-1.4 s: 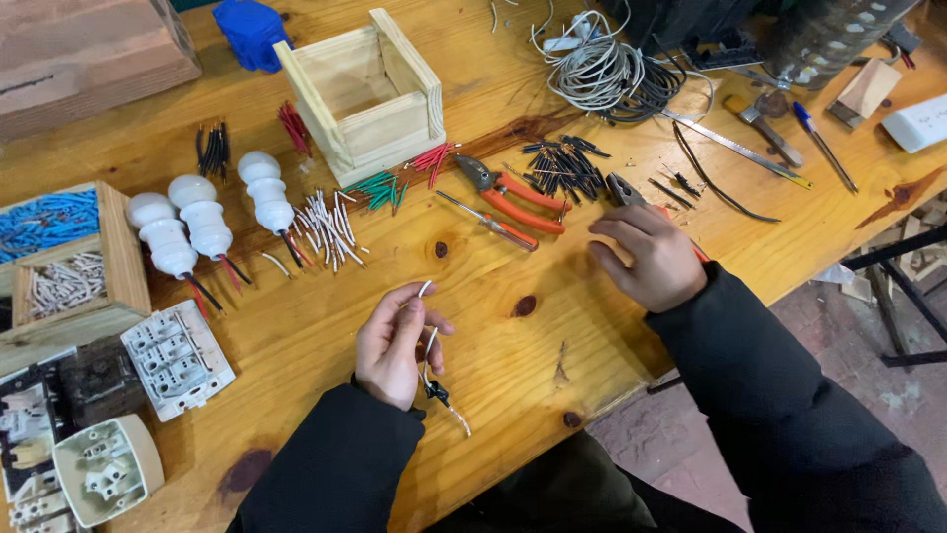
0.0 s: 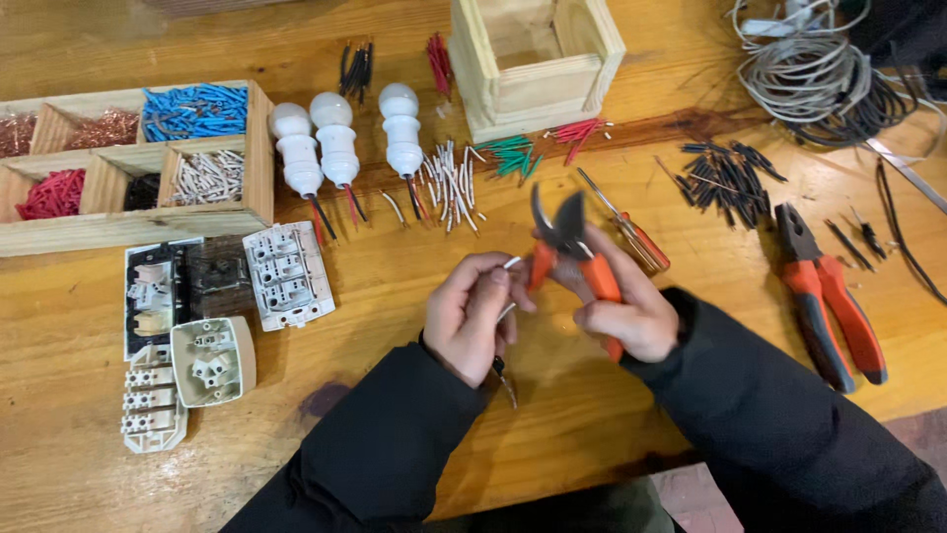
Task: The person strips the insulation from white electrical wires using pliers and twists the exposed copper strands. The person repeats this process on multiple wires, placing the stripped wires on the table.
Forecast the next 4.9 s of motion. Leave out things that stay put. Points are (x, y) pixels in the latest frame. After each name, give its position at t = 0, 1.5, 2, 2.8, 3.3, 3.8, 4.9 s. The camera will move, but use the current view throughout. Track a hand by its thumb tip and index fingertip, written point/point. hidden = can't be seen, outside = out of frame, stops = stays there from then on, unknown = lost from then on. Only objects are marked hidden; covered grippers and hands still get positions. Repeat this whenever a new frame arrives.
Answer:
white wires with black connector: (499, 338) (500, 345) (514, 347) (548, 382) (450, 336) (469, 306) (522, 322)
orange-handled pruning shears: (577, 264) (566, 320) (567, 317) (590, 298) (579, 313) (587, 330) (578, 330)
left hand: (501, 274)/(520, 268) (510, 292)/(524, 300) (515, 286)/(518, 287) (596, 390)/(586, 364) (537, 326)/(542, 320) (529, 332)/(536, 349) (524, 319)/(533, 321)
right hand: (565, 321)/(549, 221) (551, 334)/(545, 288) (558, 320)/(549, 278) (571, 289)/(562, 259) (561, 308)/(544, 272) (561, 308)/(547, 290) (570, 302)/(542, 290)

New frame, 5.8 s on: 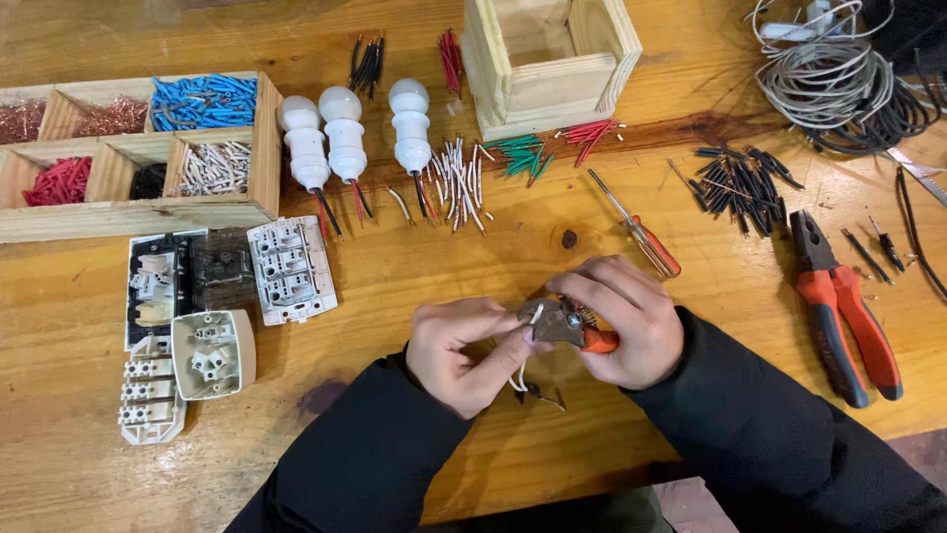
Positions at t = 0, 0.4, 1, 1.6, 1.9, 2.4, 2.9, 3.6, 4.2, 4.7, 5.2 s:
white wires with black connector: (521, 373) (528, 323) (529, 310) (528, 311) (528, 309) (511, 390) (516, 365) (516, 396) (496, 395) (502, 369) (521, 377)
orange-handled pruning shears: (583, 332) (582, 334) (584, 330) (581, 333) (581, 331) (595, 335) (588, 324) (590, 326) (596, 329) (635, 277) (672, 264)
left hand: (538, 325)/(546, 323) (527, 321)/(530, 326) (518, 312)/(521, 314) (512, 309)/(527, 319) (505, 307)/(525, 318) (534, 325)/(541, 356) (541, 319)/(543, 315) (537, 324)/(550, 335) (536, 326)/(549, 331) (522, 298)/(538, 297) (538, 310)/(554, 319)
right hand: (566, 312)/(546, 288) (564, 323)/(551, 292) (557, 324)/(552, 290) (556, 327)/(550, 292) (558, 324)/(552, 292) (563, 327)/(548, 301) (547, 322)/(543, 286) (564, 313)/(547, 293) (558, 326)/(550, 299) (603, 286)/(582, 276) (660, 256)/(625, 244)

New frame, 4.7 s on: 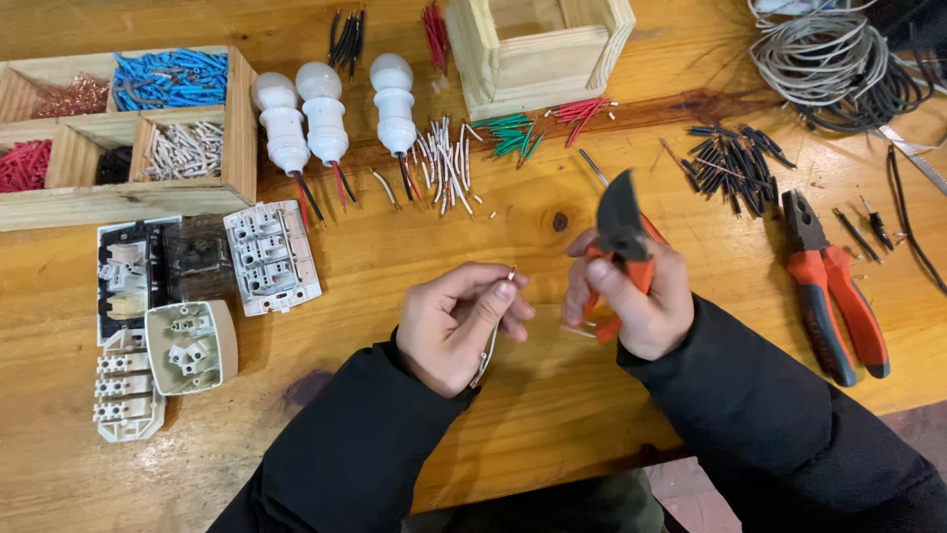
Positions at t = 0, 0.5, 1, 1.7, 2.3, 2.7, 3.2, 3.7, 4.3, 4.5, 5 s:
white wires with black connector: (487, 355) (508, 362) (514, 344) (514, 375) (555, 351) (561, 331) (536, 328) (471, 333) (447, 303) (449, 301) (479, 297)
orange-handled pruning shears: (621, 259) (659, 244) (680, 252) (694, 250) (701, 246) stops
orange and grey combination pliers: (826, 278) (826, 278) (826, 278) (826, 278) (836, 276) (802, 261) (783, 225) (603, 216) (590, 222) (592, 224) (600, 266)
left hand: (507, 283)/(523, 281) (524, 295)/(540, 303) (539, 304)/(549, 299) (549, 317)/(552, 307) (585, 297)/(585, 291) (583, 287)/(584, 283) (559, 284)/(562, 280) (486, 281)/(497, 290) (477, 294)/(481, 299) (477, 293)/(478, 297) (475, 298)/(472, 294)
right hand: (589, 269)/(568, 259) (646, 237)/(611, 225) (664, 265)/(636, 211) (665, 275)/(709, 226) (768, 281)/(836, 248) (763, 268)/(825, 247) (805, 216)/(765, 198) (603, 216)/(556, 170) (564, 212)/(529, 210) (566, 211)/(530, 215) (564, 226)/(559, 232)

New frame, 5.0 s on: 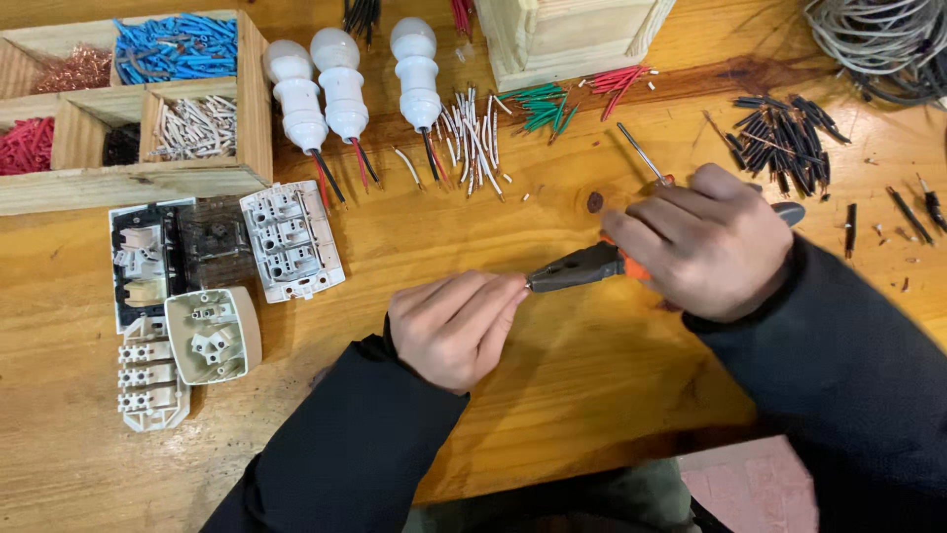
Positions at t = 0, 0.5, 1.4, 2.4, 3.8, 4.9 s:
white wires with black connector: (525, 286) (543, 325) (505, 370) (507, 351) (506, 379) (501, 381)
orange and grey combination pliers: (651, 252) (675, 336) (734, 256) (718, 262) (710, 235) (720, 253)
left hand: (521, 287)/(517, 283) (533, 322)/(545, 318) (541, 321)/(553, 342) (540, 316)/(549, 331) (542, 324)/(557, 328) (544, 323)/(559, 335)
right hand: (614, 208)/(608, 215) (651, 393)/(648, 357) (674, 214)/(650, 214) (691, 226)/(648, 235) (660, 202)/(636, 189) (666, 212)/(643, 225)

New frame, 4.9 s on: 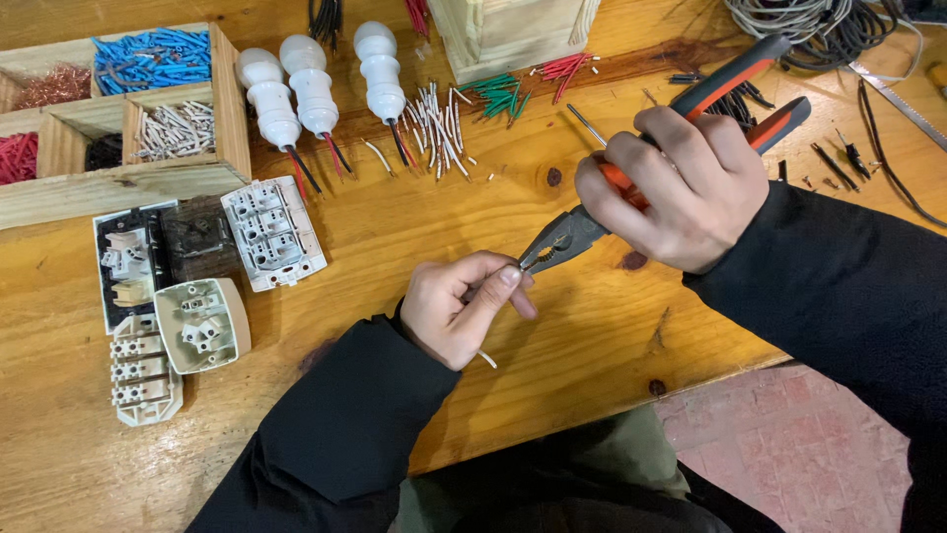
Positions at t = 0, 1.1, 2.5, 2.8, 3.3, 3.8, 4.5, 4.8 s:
white wires with black connector: (482, 333) (514, 262) (489, 303) (508, 260) (524, 269) (491, 328) (488, 329) (494, 297)
orange and grey combination pliers: (651, 178) (637, 243) (646, 184) (639, 207) (640, 249) (647, 181) (654, 190) (646, 201)
left hand: (516, 273)/(532, 288) (509, 265)/(509, 257) (510, 267)/(516, 267) (505, 267)/(506, 260) (518, 270)/(532, 266) (515, 268)/(530, 278) (519, 271)/(529, 286) (511, 270)/(516, 273)
right hand: (607, 156)/(591, 172) (608, 267)/(599, 243) (625, 154)/(600, 172) (602, 181)/(596, 190) (608, 295)/(626, 279) (601, 168)/(587, 162) (621, 163)/(600, 181) (614, 170)/(599, 187)

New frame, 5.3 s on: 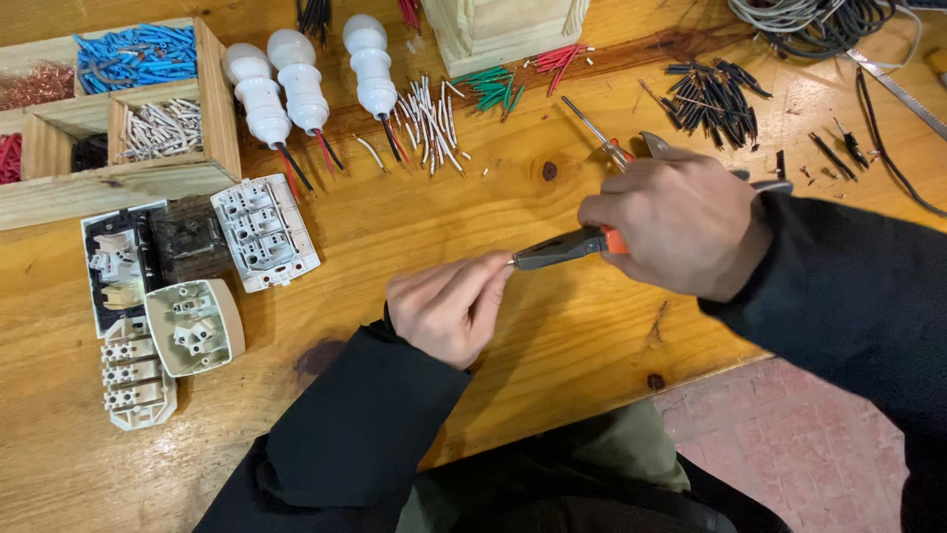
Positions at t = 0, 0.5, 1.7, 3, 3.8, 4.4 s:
white wires with black connector: (509, 262) (477, 303) (511, 269) (481, 248) (470, 252) (475, 254)
orange-handled pruning shears: (666, 151) (666, 151) (666, 151) (580, 135) (579, 206) (552, 254)
orange and grey combination pliers: (629, 234) (678, 191) (780, 169) stops
left hand: (505, 267)/(507, 257) (472, 244)/(479, 237) (520, 253)/(488, 214) (493, 210)/(493, 195) (488, 215)/(480, 209) (507, 239)/(488, 227)
right hand: (612, 237)/(603, 227) (625, 218)/(636, 187) (723, 186)/(769, 149) (586, 173)/(542, 113) (569, 253)/(529, 176) (551, 253)/(510, 210)

